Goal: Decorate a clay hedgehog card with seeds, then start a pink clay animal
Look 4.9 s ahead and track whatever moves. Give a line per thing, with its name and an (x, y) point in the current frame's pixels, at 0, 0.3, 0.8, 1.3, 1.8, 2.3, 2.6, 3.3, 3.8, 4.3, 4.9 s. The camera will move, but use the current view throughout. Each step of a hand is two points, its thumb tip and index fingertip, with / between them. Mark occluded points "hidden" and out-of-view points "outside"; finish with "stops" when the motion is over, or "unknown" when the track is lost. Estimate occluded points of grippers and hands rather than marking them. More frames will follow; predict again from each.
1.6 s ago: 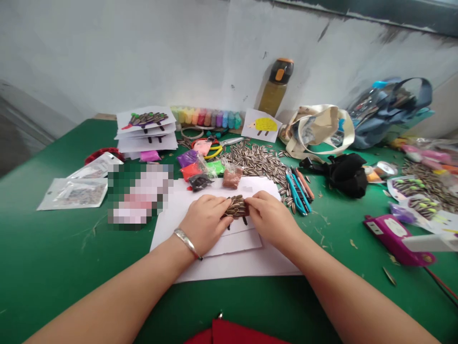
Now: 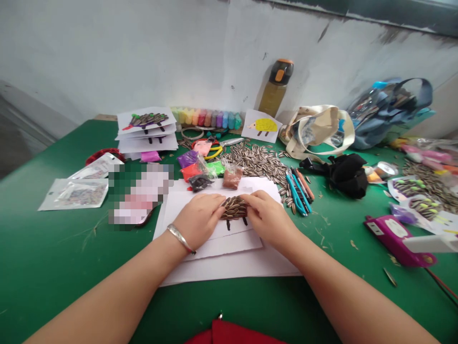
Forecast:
left hand: (224, 207)/(229, 204) (220, 206)/(223, 208) (221, 205)/(223, 211) (221, 206)/(224, 210) (223, 207)/(223, 211) (230, 223)/(234, 202) stops
right hand: (251, 207)/(239, 199) (241, 218)/(227, 211) (238, 221)/(224, 213) (258, 200)/(247, 194) (273, 196)/(263, 195) (289, 199)/(284, 201) (286, 199)/(283, 204) (286, 189)/(275, 188) (260, 198)/(255, 200) (251, 198)/(247, 202) (250, 198)/(246, 204)

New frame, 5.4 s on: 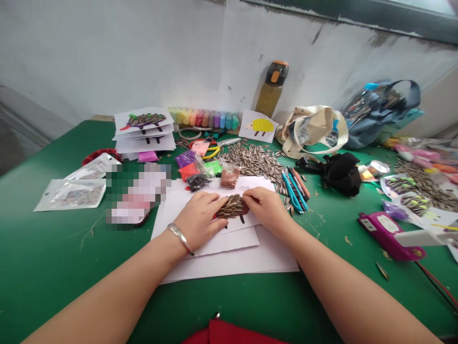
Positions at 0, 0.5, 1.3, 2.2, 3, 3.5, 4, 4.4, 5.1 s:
right hand: (246, 197)/(242, 201) (251, 197)/(248, 202) (249, 198)/(247, 204) (285, 186)/(279, 188) (289, 186)/(281, 183) (289, 185)/(279, 184) (281, 182)/(275, 184) (283, 177)/(276, 177) (252, 203)/(246, 207)

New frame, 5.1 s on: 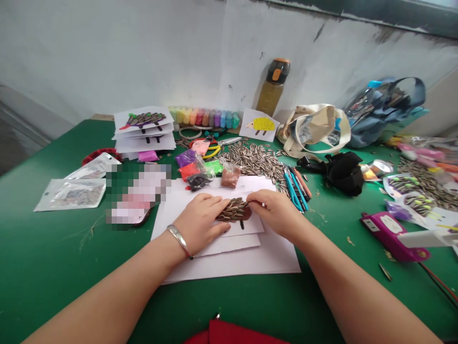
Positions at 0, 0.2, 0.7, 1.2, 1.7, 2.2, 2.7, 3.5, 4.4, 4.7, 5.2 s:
striped sunflower seed: (245, 204) (246, 204) (246, 204) (245, 206) (254, 205) (247, 208) (246, 208) (247, 205) hidden hidden hidden
right hand: (253, 203)/(246, 207) (253, 202)/(248, 206) (252, 203)/(249, 208) (251, 206)/(249, 213) (256, 206)/(254, 209) (254, 207)/(253, 215) (252, 208)/(250, 215) (253, 205)/(250, 210) (292, 195)/(286, 198) (282, 190)/(275, 195) (283, 180)/(280, 187)

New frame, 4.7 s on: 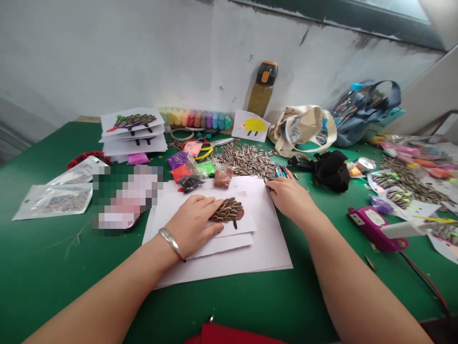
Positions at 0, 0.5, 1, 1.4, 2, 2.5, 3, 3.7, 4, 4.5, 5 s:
striped sunflower seed: hidden (269, 185) (240, 208) stops
right hand: (274, 190)/(268, 194) (274, 180)/(272, 186) (247, 208)/(242, 215) (252, 210)/(240, 214) (250, 209)/(243, 213) (249, 214)/(246, 219) stops

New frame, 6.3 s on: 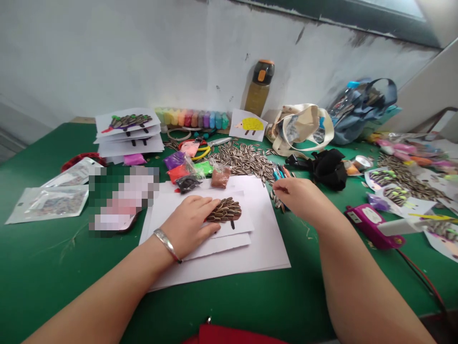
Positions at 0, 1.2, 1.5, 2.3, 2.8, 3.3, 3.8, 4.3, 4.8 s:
right hand: (280, 191)/(278, 198) (247, 216)/(239, 220) (245, 217)/(239, 222) (244, 219)/(240, 217) (244, 214)/(247, 223) (242, 215)/(244, 224) (245, 213)/(245, 221) (241, 205)/(236, 208) (240, 205)/(233, 207)

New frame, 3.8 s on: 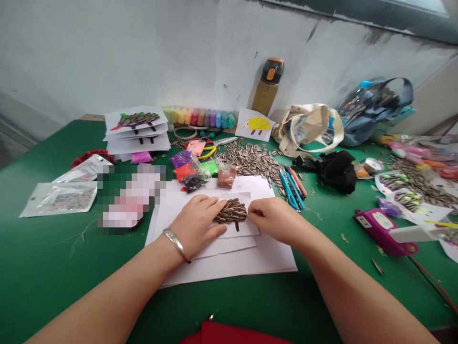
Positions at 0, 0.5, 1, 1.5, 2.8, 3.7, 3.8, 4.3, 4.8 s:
left hand: (226, 226)/(229, 205) (226, 227)/(229, 205) (226, 227)/(229, 206) (226, 226)/(229, 205) (216, 210)/(222, 199) (208, 207)/(216, 202) (209, 206)/(215, 202) (195, 189)/(199, 180) (193, 191)/(197, 180)
right hand: (252, 214)/(251, 222) (248, 205)/(243, 209) (246, 205)/(239, 207) (246, 205)/(238, 207) (250, 200)/(241, 197) (246, 202)/(238, 201) (246, 202)/(238, 202) (246, 203)/(238, 203) (241, 191)/(232, 192)

